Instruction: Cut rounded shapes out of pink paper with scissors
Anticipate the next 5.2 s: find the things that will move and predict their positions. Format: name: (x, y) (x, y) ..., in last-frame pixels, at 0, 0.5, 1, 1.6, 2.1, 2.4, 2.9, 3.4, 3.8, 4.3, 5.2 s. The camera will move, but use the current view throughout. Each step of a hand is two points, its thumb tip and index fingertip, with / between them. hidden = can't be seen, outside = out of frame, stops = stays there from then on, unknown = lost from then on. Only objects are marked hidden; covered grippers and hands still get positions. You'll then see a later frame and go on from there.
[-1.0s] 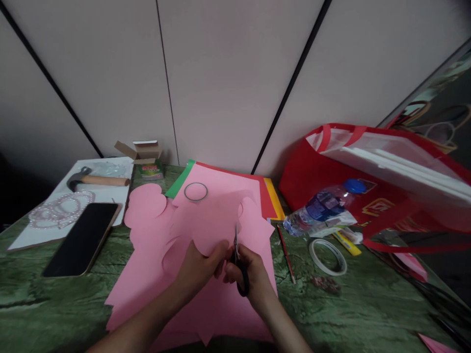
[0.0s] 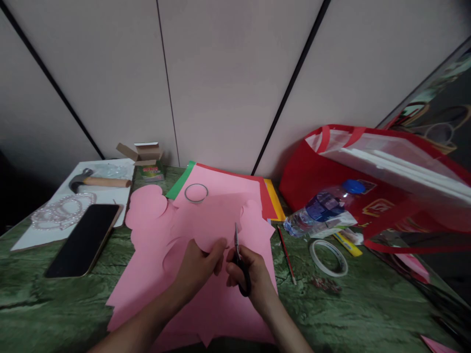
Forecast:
left hand: (225, 241)/(216, 271) (227, 241)/(217, 263) (228, 245)/(224, 261) (228, 247)/(224, 265) (228, 246)/(226, 264) (228, 245)/(226, 264) (226, 247)/(226, 266) (226, 245)/(221, 268) (225, 243)/(218, 269) (225, 241)/(216, 269) (228, 245)/(221, 268)
right hand: (222, 265)/(229, 265) (215, 272)/(223, 267) (219, 271)/(227, 262) (219, 269)/(228, 264) (218, 266)/(227, 264) (220, 265)/(228, 262) (221, 266)/(229, 264) stops

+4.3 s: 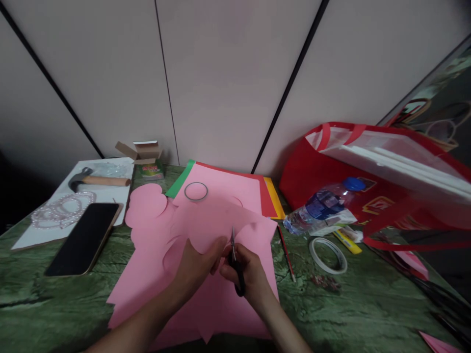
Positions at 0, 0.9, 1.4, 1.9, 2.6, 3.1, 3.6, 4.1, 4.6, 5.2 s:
left hand: (224, 239)/(215, 266) (228, 242)/(220, 266) (228, 243)/(224, 261) (227, 241)/(220, 267) (226, 240)/(214, 271) (225, 239)/(216, 265) (227, 241)/(222, 249) (225, 240)/(226, 248) (224, 239)/(219, 257) (224, 237)/(214, 265)
right hand: (217, 268)/(225, 259) (219, 266)/(230, 260) (219, 266)/(228, 260) (221, 260)/(226, 257) (223, 262)/(225, 256) (217, 268)/(223, 250) (218, 269)/(230, 252) stops

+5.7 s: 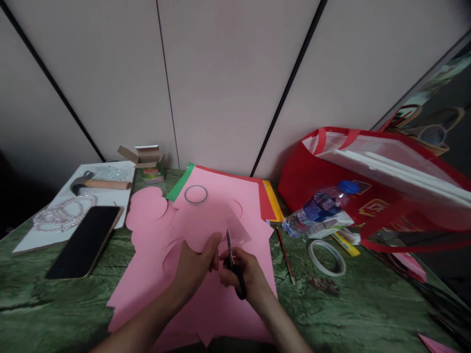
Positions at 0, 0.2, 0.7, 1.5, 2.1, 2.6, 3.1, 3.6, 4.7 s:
pink paper piece with round outline: (207, 227) (204, 227) (206, 229) (214, 237) (214, 236) (215, 236) (214, 234) (211, 231) (216, 234)
left hand: (220, 236)/(214, 264) (217, 234)/(222, 247) (217, 238)/(219, 235) (224, 245)/(230, 246) (223, 244)/(229, 241) (224, 246)/(232, 251) (224, 244)/(229, 252) (220, 237)/(219, 253) (225, 244)/(219, 250)
right hand: (215, 274)/(221, 262) (216, 274)/(223, 260) (216, 277)/(224, 259) (219, 274)/(227, 255) (219, 272)/(227, 259) (219, 268)/(228, 261) (220, 264)/(229, 260) (219, 268)/(227, 262) (221, 269)/(228, 261)

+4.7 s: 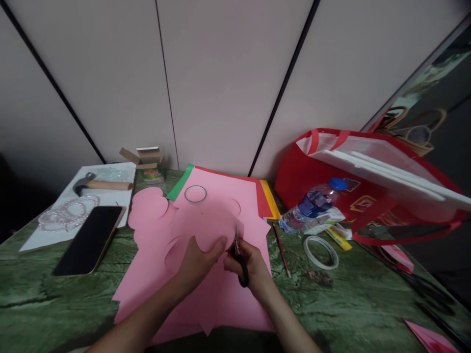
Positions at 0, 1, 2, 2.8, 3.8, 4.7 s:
left hand: (224, 238)/(218, 245) (222, 237)/(215, 257) (225, 237)/(219, 243) (224, 238)/(218, 248) (223, 234)/(212, 261) (225, 238)/(219, 258)

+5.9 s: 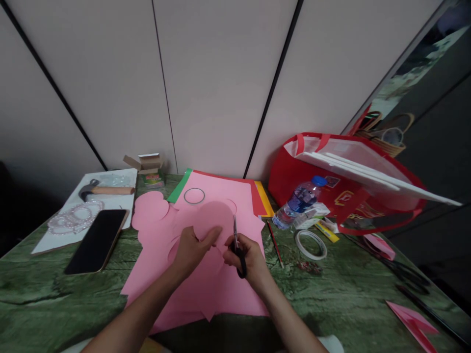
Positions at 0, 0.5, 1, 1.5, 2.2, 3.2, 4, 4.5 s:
black-handled scissors: (237, 247) (239, 246) (234, 241) (249, 236) (229, 251) (209, 251) stops
pink paper piece with round outline: (215, 223) (215, 222) (193, 220) (191, 214) stops
plastic water bottle with blue label: (297, 202) (297, 202) (297, 202) (297, 202) (297, 202) (299, 203) (265, 255) (208, 341)
blue bottle cap: (319, 180) (319, 180) (319, 180) (319, 180) (319, 180) (319, 181) (306, 204) hidden
left hand: (220, 229)/(214, 247) (219, 227)/(211, 245) (198, 218)/(200, 223) (202, 216)/(202, 219) (228, 235)/(230, 232) (215, 232)/(212, 218) (179, 328)/(215, 248) outside/(217, 349)
right hand: (220, 254)/(227, 248) (225, 247)/(230, 246) (236, 248)/(230, 236) (251, 239)/(246, 231) (225, 253)/(226, 239) (289, 205)/(328, 194) unknown

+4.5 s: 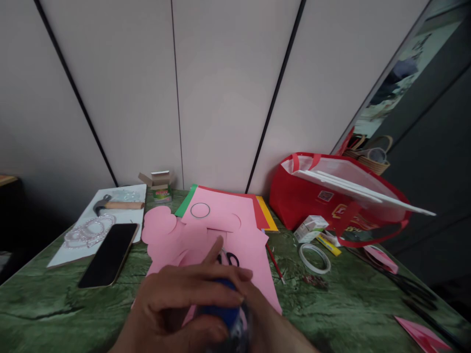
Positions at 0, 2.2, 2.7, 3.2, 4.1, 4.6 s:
plastic water bottle with blue label: (230, 331) hidden hidden (219, 241) (229, 291) (299, 216)
blue bottle cap: (219, 302) hidden hidden hidden (211, 245) (307, 194)

